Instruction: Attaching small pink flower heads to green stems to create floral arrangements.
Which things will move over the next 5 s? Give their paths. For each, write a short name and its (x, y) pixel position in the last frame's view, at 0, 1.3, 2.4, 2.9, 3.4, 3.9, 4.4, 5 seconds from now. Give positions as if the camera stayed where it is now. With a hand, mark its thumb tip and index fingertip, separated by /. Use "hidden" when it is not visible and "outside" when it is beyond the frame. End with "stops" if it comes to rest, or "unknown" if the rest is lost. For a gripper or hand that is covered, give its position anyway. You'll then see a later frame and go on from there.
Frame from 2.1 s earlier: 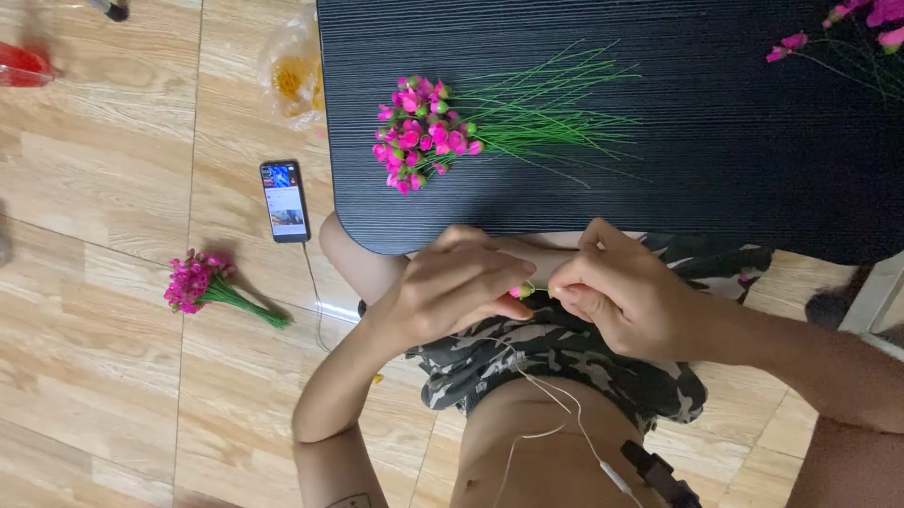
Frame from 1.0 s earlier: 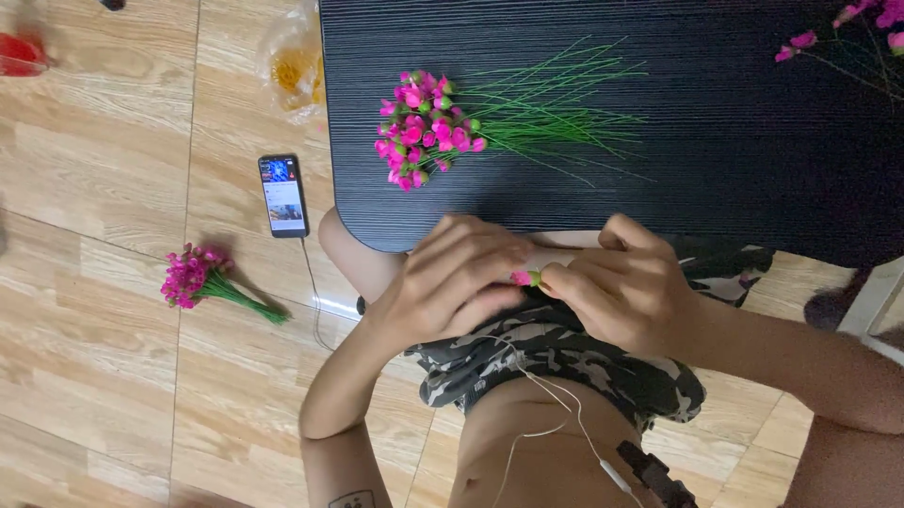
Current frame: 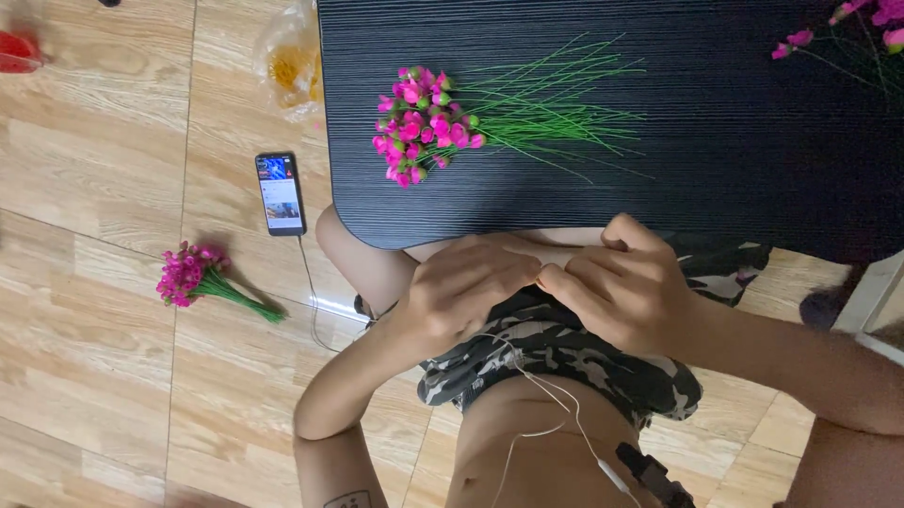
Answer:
pink flower bud on green stem: (537, 281) (523, 246) (513, 200) (496, 184) (478, 167) (483, 178) stops
pink flower bud on green stem: (781, 51) (781, 51) (781, 51) (781, 51) (756, 60) (622, 154) (580, 197) (561, 241)
left hand: (513, 299)/(547, 280) (489, 278)/(505, 264) (468, 216)/(473, 219) (481, 142)/(479, 134) (485, 141)/(477, 112) (613, 191)/(620, 126) (566, 220)/(572, 179) (553, 226)/(529, 245)
right hand: (567, 264)/(527, 269) (559, 236)/(547, 257) (580, 193)/(559, 211) (600, 132)/(603, 109) (810, 46)/(800, 48) (670, 139)/(662, 166) (614, 187)/(616, 197) (576, 211)/(581, 225)

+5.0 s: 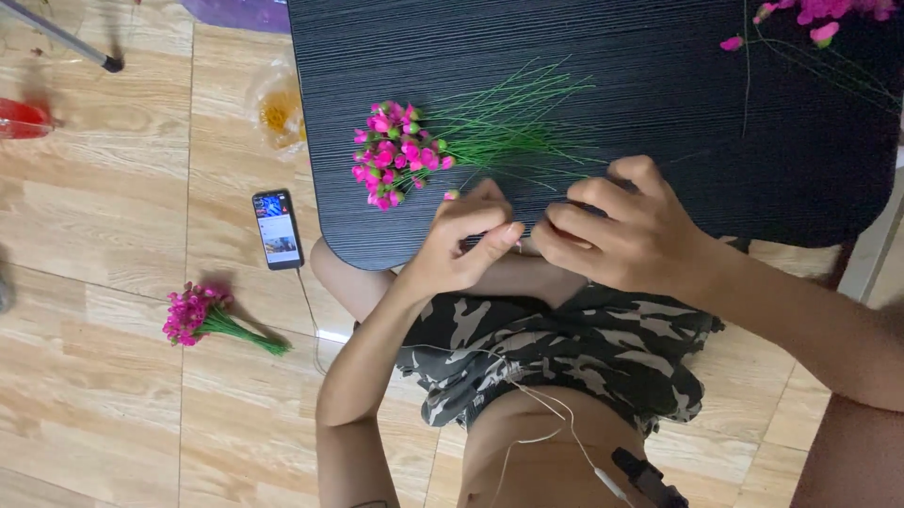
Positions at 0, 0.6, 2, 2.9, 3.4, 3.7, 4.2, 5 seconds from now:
pink flower bud on green stem: (523, 244) (512, 250) (514, 257) (508, 277) (500, 275) (501, 270) (497, 249) (493, 268)
left hand: (519, 232)/(503, 253) (514, 227)/(495, 269) (494, 252)/(501, 263) (509, 278)/(502, 286) (502, 268)/(506, 286) (498, 251)/(504, 284) (511, 250)/(479, 267) (485, 254)/(500, 271)
right hand: (540, 217)/(547, 230) (514, 251)/(517, 244) (527, 258)/(520, 258) (518, 285)/(515, 294) (523, 275)/(509, 297) (527, 268)/(513, 291) (528, 250)/(514, 256) (520, 264)/(505, 270)

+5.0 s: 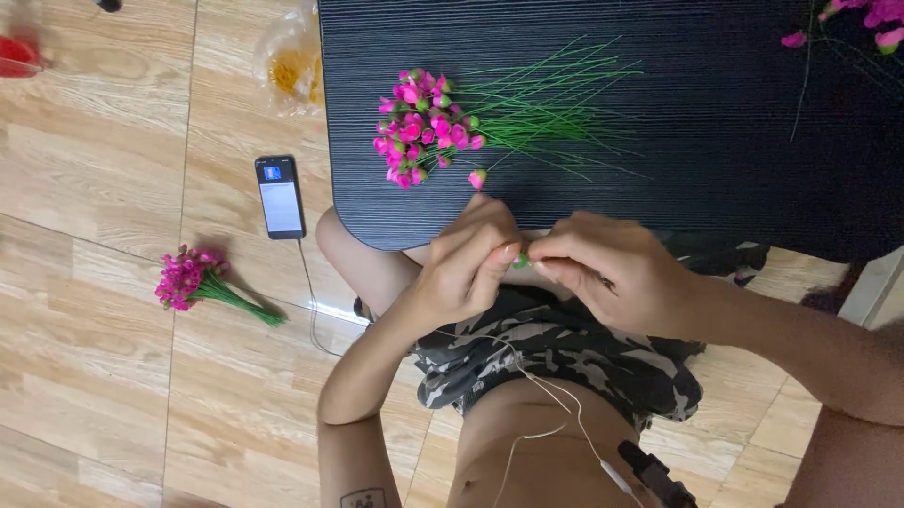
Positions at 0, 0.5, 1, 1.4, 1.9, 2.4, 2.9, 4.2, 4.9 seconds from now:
pink flower bud on green stem: (521, 261) (529, 256) (532, 260) hidden hidden hidden (504, 217) hidden hidden
open pink flower on green stem: hidden hidden hidden hidden hidden hidden hidden (635, 36) outside
left hand: (512, 245)/(523, 264) (540, 267)/(544, 248) (533, 266)/(543, 249) (542, 273)/(544, 248) (525, 260)/(544, 240) (522, 250)/(536, 232) (450, 215)/(465, 204) (523, 159)/(552, 138) (485, 185)/(497, 173)
right hand: (544, 258)/(528, 263) (552, 252)/(530, 251) (551, 257)/(526, 260) (556, 257)/(528, 256) (563, 248)/(524, 253) (557, 244)/(524, 245) (553, 210)/(559, 226) (694, 108)/(706, 122) unknown

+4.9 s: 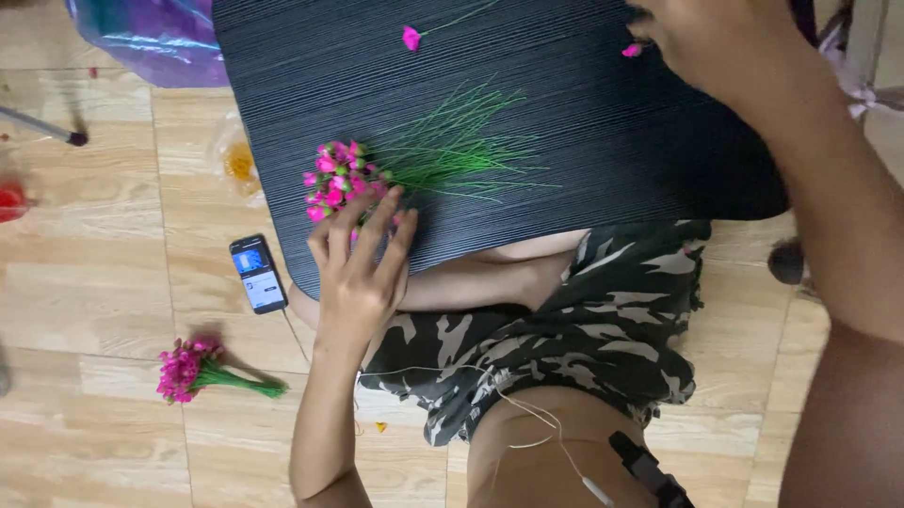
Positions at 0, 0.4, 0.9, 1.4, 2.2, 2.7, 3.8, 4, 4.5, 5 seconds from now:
pink flower bud on green stem: (633, 51) (608, 75) (483, 208) (454, 237) (453, 252) (442, 236) (449, 273) (450, 277) (452, 278) (442, 269)
left hand: (407, 227)/(413, 214) (489, 215)/(495, 198) (491, 212)/(499, 191) (451, 230)/(470, 206) (453, 241)/(463, 268) (445, 222)/(441, 250) (453, 263)/(460, 274) (456, 268)/(462, 276) (463, 272)/(462, 281) (476, 281)/(466, 258)

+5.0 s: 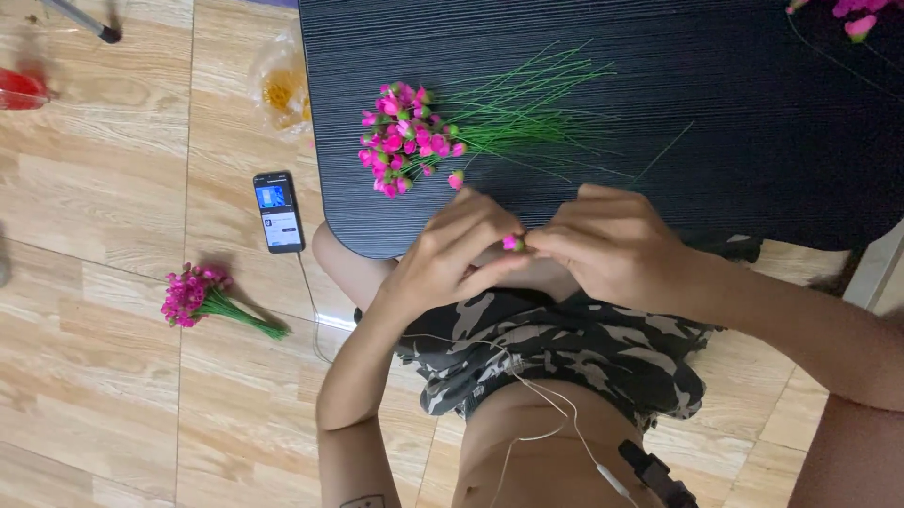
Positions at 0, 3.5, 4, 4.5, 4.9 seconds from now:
pink flower bud on green stem: (795, 6) hidden hidden (803, 23) (700, 96)
left hand: (534, 262)/(526, 235) (317, 237)/(283, 207) (282, 253)/(256, 239) (448, 260)/(452, 242) (570, 231)/(590, 208)

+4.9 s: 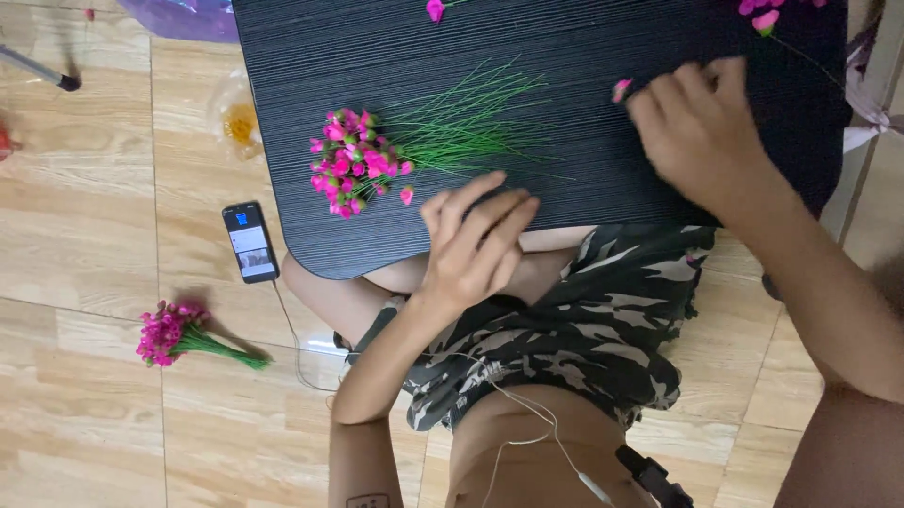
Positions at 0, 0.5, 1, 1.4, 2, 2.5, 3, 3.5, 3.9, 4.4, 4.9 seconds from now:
pink flower bud on green stem: (623, 90) (534, 217) (513, 238) (504, 243) (503, 267) (493, 271) (489, 276) (489, 282) (485, 278) (480, 271) (487, 274)
left hand: (516, 229)/(532, 205) (532, 226)/(547, 200) (505, 253)/(514, 221) (492, 233)/(501, 261) (496, 256)/(490, 278) (483, 249)/(481, 284) (481, 245)/(479, 295) (478, 273)/(484, 290) (470, 274)/(476, 272) (477, 275)/(482, 265) (479, 276)/(490, 273)
right hand: (629, 88)/(656, 119) (550, 212)/(558, 213) (535, 214)/(535, 226) (528, 225)/(523, 234) (509, 268)/(500, 263) (504, 282)/(490, 288) (510, 276)/(495, 278) (510, 273)/(490, 291) (506, 270)/(486, 287) (504, 273)/(486, 259) (504, 264)/(487, 269)

